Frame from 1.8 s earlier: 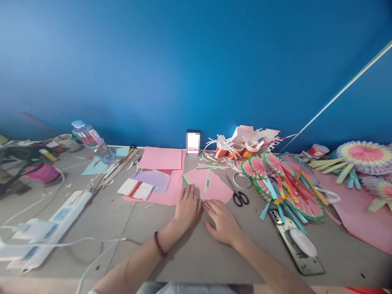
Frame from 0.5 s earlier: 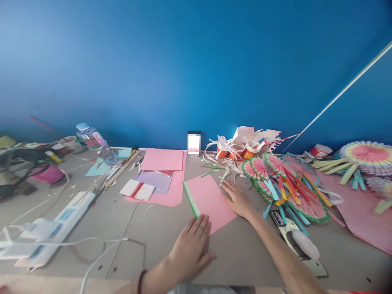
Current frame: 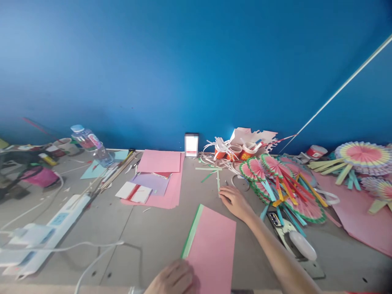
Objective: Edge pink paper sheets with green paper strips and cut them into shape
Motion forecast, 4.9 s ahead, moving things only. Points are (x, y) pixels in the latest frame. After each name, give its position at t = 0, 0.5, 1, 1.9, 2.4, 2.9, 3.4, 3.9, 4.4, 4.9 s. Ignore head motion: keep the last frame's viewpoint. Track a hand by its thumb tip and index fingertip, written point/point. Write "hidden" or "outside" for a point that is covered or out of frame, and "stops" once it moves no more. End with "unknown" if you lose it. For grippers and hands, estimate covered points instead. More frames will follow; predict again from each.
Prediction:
pink paper sheet with green edge: (211, 247) (191, 204) (182, 199) (189, 193) (190, 196) (192, 196) (196, 194) (195, 196) (195, 195) (194, 190)
green paper strip: (208, 176) (208, 176) (208, 176) (210, 165) (212, 166) (210, 167) (208, 163) stops
pale green paper strip: (218, 181) (221, 179) (225, 173) stops
left hand: (191, 284)/(195, 282) (163, 194)/(174, 194) (162, 191)/(165, 187) (168, 191)/(171, 182) (171, 190)/(170, 181) (173, 195)/(175, 184) (177, 199)/(180, 191) (177, 200)/(180, 192) (176, 199)/(180, 190) (169, 197)/(176, 189)
right hand: (222, 195)/(217, 195) (223, 194)/(218, 192) (217, 187)/(212, 185) (214, 170)/(213, 170) (217, 173)/(214, 170) (213, 182)/(211, 175) (220, 180)/(211, 171) (208, 185)/(202, 181) (213, 182)/(209, 181) (213, 181)/(210, 173)

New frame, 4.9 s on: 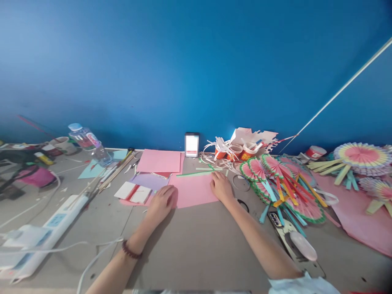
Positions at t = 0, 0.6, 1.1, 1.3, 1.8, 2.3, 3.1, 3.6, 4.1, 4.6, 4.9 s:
pink paper sheet with green edge: (194, 189) (192, 189) (195, 186) (195, 186) (196, 185) (204, 189) stops
thin roll of double-sided tape: (241, 184) (241, 184) (241, 184) (241, 184) (240, 182) (237, 175) (206, 190) stops
left hand: (170, 197)/(176, 189) (163, 190)/(168, 182) (176, 199)/(182, 191) (175, 200)/(182, 192) (176, 203)/(185, 193) (180, 203)/(189, 194) (197, 201)/(198, 190) (195, 201)/(197, 196) (195, 202)/(196, 192) stops
right hand: (214, 181)/(211, 173) (213, 180)/(210, 174) (221, 176)/(212, 171) (225, 171)/(221, 168) (242, 190)/(240, 188) (238, 181)/(237, 180) (212, 207)/(204, 205) stops

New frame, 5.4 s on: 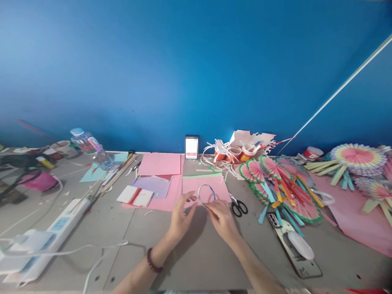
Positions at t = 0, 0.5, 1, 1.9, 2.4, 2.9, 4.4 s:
thin roll of double-sided tape: (206, 195) (217, 202) (217, 202) (220, 208) (218, 210) (220, 210) (216, 205)
left hand: (193, 203)/(194, 193) (193, 203)/(194, 193) (184, 200)/(183, 195) (183, 204)/(184, 198) (181, 203)/(183, 195) (182, 202)/(184, 195) (191, 207)/(192, 206)
right hand: (210, 209)/(203, 206) (213, 204)/(209, 199) (209, 200)/(207, 199) (206, 199)/(206, 201) stops

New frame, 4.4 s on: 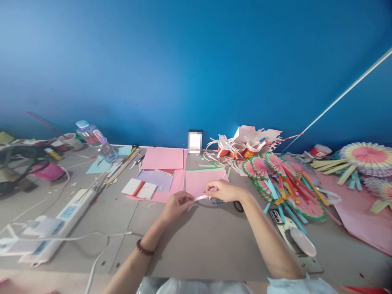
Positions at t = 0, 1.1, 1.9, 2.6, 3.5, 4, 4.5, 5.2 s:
thin roll of double-sided tape: (218, 200) (220, 199) (222, 202) hidden (222, 208) stops
left hand: (193, 201)/(194, 200) (193, 201)/(193, 194) (192, 193)/(190, 187) (187, 197)/(192, 186) (189, 193)/(191, 183) (188, 195)/(191, 185) (185, 196)/(191, 185) (184, 190)/(190, 187)

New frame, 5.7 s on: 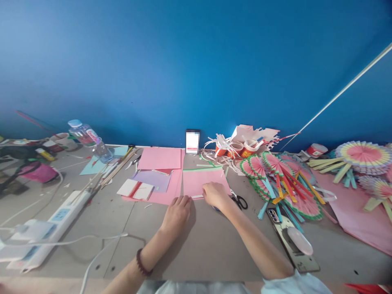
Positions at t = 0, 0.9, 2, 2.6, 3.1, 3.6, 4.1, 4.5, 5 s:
thin roll of double-sided tape: (219, 207) hidden hidden hidden hidden hidden hidden (222, 208) (230, 209)
left hand: (186, 208)/(193, 200) (188, 211)/(194, 199) (195, 209)/(198, 202) (196, 210)/(200, 198) (195, 210)/(198, 205) (195, 212)/(198, 206) (196, 211)/(201, 204) (203, 215)/(208, 203) (200, 214)/(204, 203)

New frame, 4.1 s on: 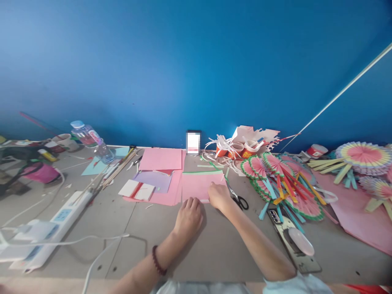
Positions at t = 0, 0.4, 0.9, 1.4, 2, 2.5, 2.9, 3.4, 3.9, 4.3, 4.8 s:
pink paper sheet with green edge: (204, 186) (204, 186) (201, 187) (199, 187) (199, 187) (198, 187) (194, 186) (194, 187) (191, 187) stops
thin roll of double-sided tape: hidden (223, 209) (231, 210) (231, 211) (230, 212) (230, 212) (225, 210) (225, 211) (231, 207) (229, 208) (229, 210)
left hand: (197, 212)/(202, 205) (204, 215)/(209, 203) (201, 215)/(205, 204) (200, 214)/(204, 202) (200, 214)/(205, 201) (199, 212)/(203, 201) (195, 209)/(197, 201) (203, 212)/(208, 201) stops
right hand: (212, 197)/(210, 193) (211, 198)/(210, 194) (218, 197)/(217, 199) (218, 197)/(216, 197) (218, 198)/(217, 198) (216, 198)/(215, 197) (211, 199)/(213, 198) (212, 199)/(212, 201) (216, 197)/(215, 198) stops

